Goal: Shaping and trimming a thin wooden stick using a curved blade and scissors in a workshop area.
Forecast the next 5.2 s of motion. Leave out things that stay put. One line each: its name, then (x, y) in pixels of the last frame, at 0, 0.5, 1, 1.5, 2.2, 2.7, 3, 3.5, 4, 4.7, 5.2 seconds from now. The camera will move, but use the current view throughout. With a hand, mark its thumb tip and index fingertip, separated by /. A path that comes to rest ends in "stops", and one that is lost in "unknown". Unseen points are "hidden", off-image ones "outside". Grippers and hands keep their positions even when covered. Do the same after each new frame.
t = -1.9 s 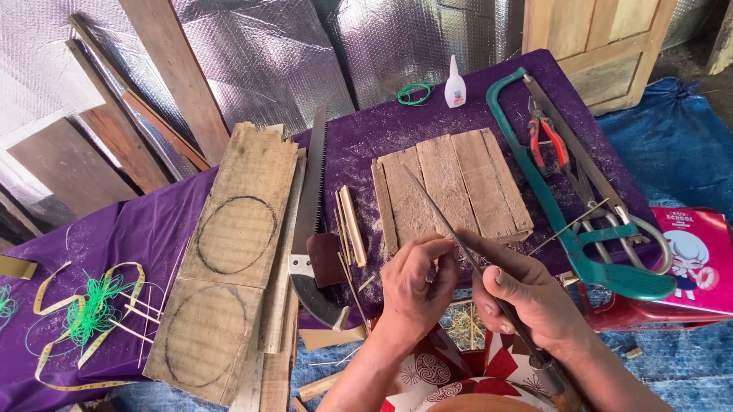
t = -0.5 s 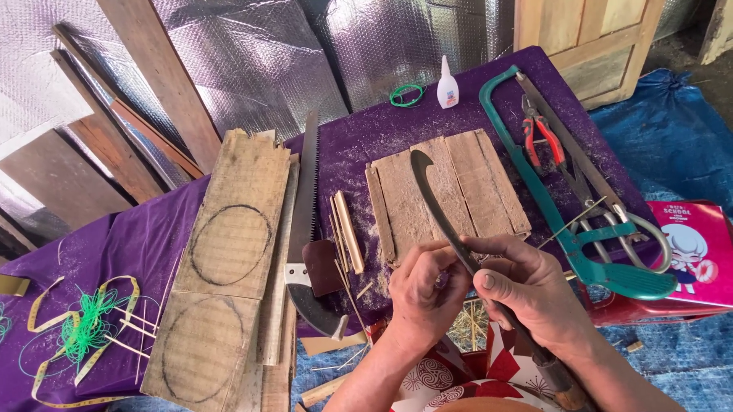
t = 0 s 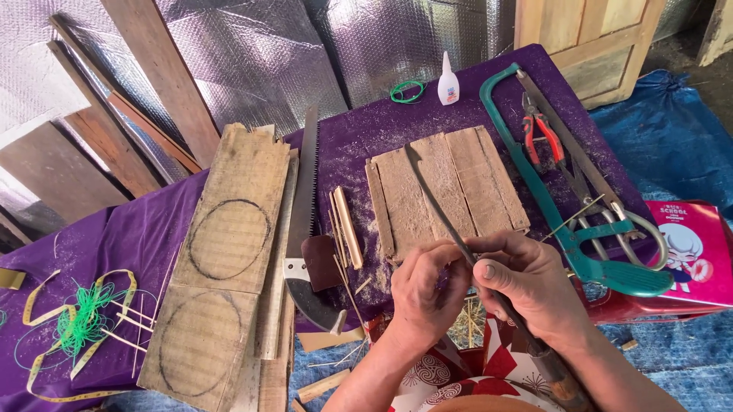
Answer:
curved sickle knife: (480, 269) (482, 271) (514, 253) (553, 240) (530, 286) (452, 310) (445, 332) (438, 341) (436, 344) (431, 348) (429, 354)
flat bamboo stick: (444, 247) (450, 249) (435, 254) (431, 250) (390, 216) (429, 244) (441, 234) (459, 249) (456, 249) (452, 252) (445, 257)
thin bamboo sliver: hidden hidden (469, 227) (493, 217) (489, 313) hidden hidden hidden hidden hidden hidden
left hand: (466, 261)/(458, 251) (451, 258)/(456, 255) (431, 253)/(430, 241) (429, 239)/(445, 238) (365, 196)/(376, 182) (410, 211)/(426, 196) (434, 211)/(444, 188) (455, 219)/(468, 193) (453, 222)/(464, 195) (446, 227)/(454, 199) (436, 230)/(445, 200)
right hand: (481, 273)/(469, 250) (487, 256)/(463, 247) (514, 237)/(491, 213) (556, 223)/(533, 203) (560, 310)/(503, 289) (483, 368)/(459, 289) (469, 389)/(454, 297) (454, 399)/(446, 303) (452, 403)/(441, 313) (453, 407)/(436, 321) outside/(436, 338)

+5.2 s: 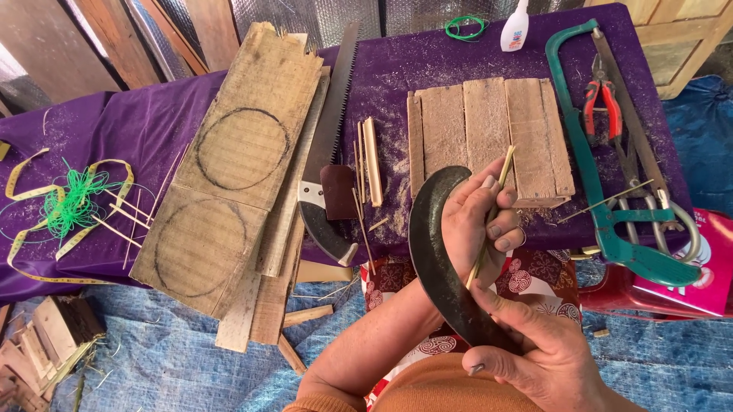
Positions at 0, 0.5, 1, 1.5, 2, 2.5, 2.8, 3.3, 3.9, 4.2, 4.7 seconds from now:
curved sickle knife: (462, 309) (463, 310) (462, 310) (498, 290) (474, 299) (548, 264) (538, 236) (553, 191) (518, 200) stops
flat bamboo stick: (490, 216) (488, 215) (492, 219) (511, 209) (502, 209) (508, 240) (493, 215) (495, 169) (487, 177) stops
left hand: (490, 185)/(504, 155) (483, 183)/(494, 154) (485, 187)/(496, 159) (501, 202)/(512, 169) (506, 175)/(508, 146) (506, 233)/(520, 229) (496, 218)/(507, 199) (492, 182)/(487, 169) (487, 180)/(487, 170) stops
right hand: (473, 368)/(472, 295) (471, 370)/(479, 297) (470, 369)/(481, 304) (496, 339)/(510, 285) (481, 354)/(495, 253) (551, 272)/(529, 214) (550, 239)/(525, 186) (550, 206)/(520, 154) (528, 206)/(496, 172) (524, 208)/(494, 175) (514, 217)/(494, 178)

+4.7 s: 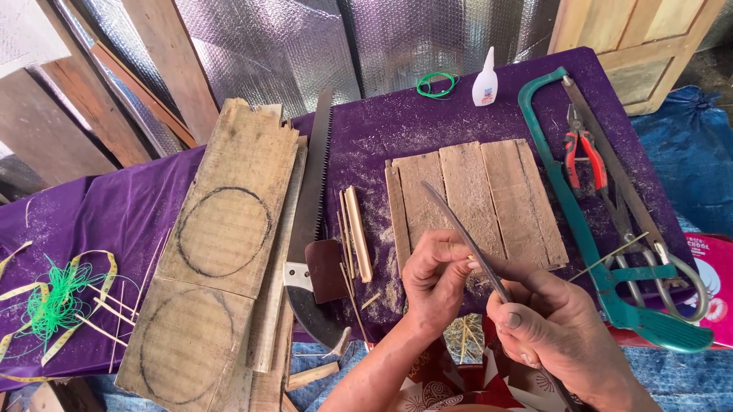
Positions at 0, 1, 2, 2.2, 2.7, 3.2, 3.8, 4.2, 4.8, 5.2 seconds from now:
curved sickle knife: (502, 292) (505, 294) (505, 294) (502, 290) (490, 299) (483, 326) (520, 347) (553, 331) (544, 336) (528, 332)
flat bamboo stick: (471, 261) (468, 256) (470, 257) (465, 256) (463, 261) (536, 262) (416, 273) (466, 295) (458, 300) (487, 302)
left hand: (477, 260)/(474, 257) (467, 252)/(468, 255) (474, 252)/(474, 247) (468, 259)/(466, 250) (459, 257)/(458, 251) (267, 238)/(264, 213) (414, 275)/(411, 277) (466, 308)/(467, 293) (462, 308)/(460, 293) (483, 316)/(480, 305)
right hand: (503, 313)/(479, 263) (504, 310)/(475, 250) (504, 307)/(481, 259) (502, 297)/(482, 258) (477, 292)/(463, 250) (494, 331)/(465, 322) (529, 357)/(494, 342) (564, 328)/(509, 298) (572, 354)/(505, 287) (545, 346)/(494, 290)

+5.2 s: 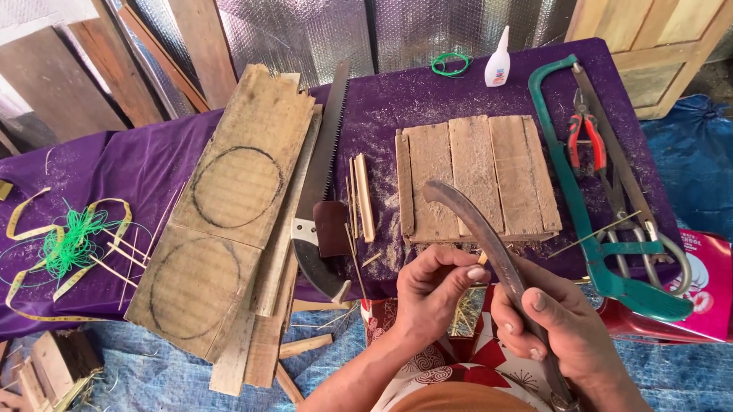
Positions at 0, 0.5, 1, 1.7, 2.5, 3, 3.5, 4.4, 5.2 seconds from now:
curved sickle knife: (515, 286) (553, 275) (562, 266) (533, 278) (480, 293) (474, 296) (470, 296) (469, 297) (451, 301)
flat bamboo stick: (480, 262) (467, 260) (457, 257) (465, 278) (397, 260) (396, 278) (408, 279) (367, 203) (386, 187)
left hand: (476, 275)/(474, 265) (384, 248)/(386, 253) (355, 251)/(357, 250) (460, 287)/(466, 280) (422, 262)/(416, 246) (417, 276)/(413, 264) (419, 285)/(414, 271) (355, 203)/(359, 195) (387, 185)/(395, 183)
right hand: (530, 295)/(487, 251) (568, 274)/(525, 240) (587, 269)/(531, 230) (550, 279)/(507, 241) (496, 308)/(463, 256) (470, 310)/(462, 248) (466, 313)/(478, 229) (477, 306)/(459, 253) (451, 325)/(445, 271)

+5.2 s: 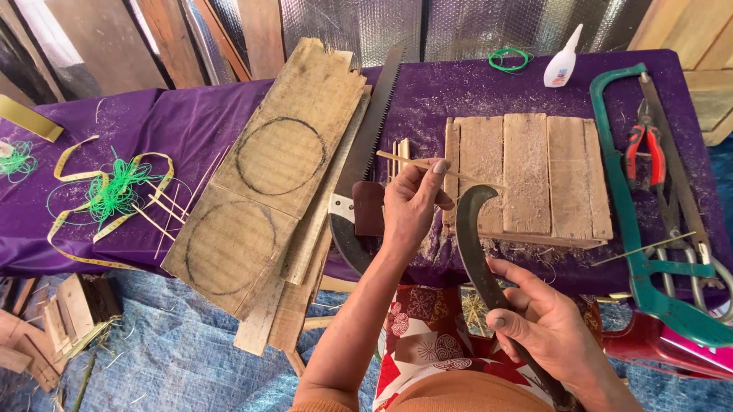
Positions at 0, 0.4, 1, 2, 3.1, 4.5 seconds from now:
curved sickle knife: (493, 294) (477, 295) (513, 292) (526, 297) (510, 315) (511, 294)
flat bamboo stick: (439, 171) (438, 172) (436, 235) (424, 241) (422, 198) (427, 286)
left hand: (442, 168)/(447, 169) (431, 169)/(442, 167) (465, 234)/(466, 218) (431, 248)/(434, 233) (445, 201)/(444, 190) (474, 272)/(477, 260)
right hand: (493, 318)/(487, 264) (481, 323)/(471, 269) (523, 315)/(497, 263) (544, 306)/(504, 257) (534, 339)/(492, 262) (514, 316)/(511, 236)

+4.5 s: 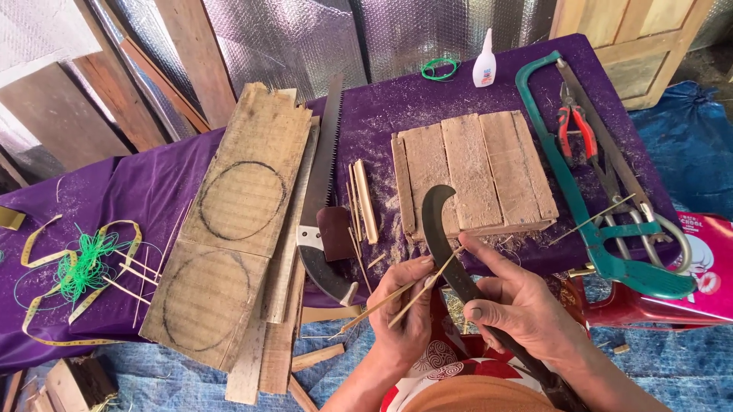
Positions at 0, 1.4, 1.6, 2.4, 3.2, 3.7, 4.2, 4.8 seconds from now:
curved sickle knife: (470, 292) (486, 280) (464, 294) (503, 290) (454, 302) (450, 305) (481, 292) (559, 269)
flat bamboo stick: (387, 300) (373, 281) (375, 283) (428, 260) (467, 256) (467, 256) (470, 263) (437, 270)
thin bamboo splint: (424, 288) (472, 204) stops
left hand: (429, 278)/(428, 266) (398, 280)/(391, 272) (412, 277)/(404, 268) (433, 276)/(444, 248) (435, 268)/(455, 260) (431, 263)/(454, 259) (430, 279)/(448, 278) (407, 279)/(424, 278)
right hand: (472, 312)/(463, 237) (489, 298)/(478, 233) (469, 318)/(461, 240) (518, 297)/(483, 265) (466, 318)/(464, 245) (464, 322)/(464, 245) (488, 312)/(477, 249) (561, 260)/(555, 195)

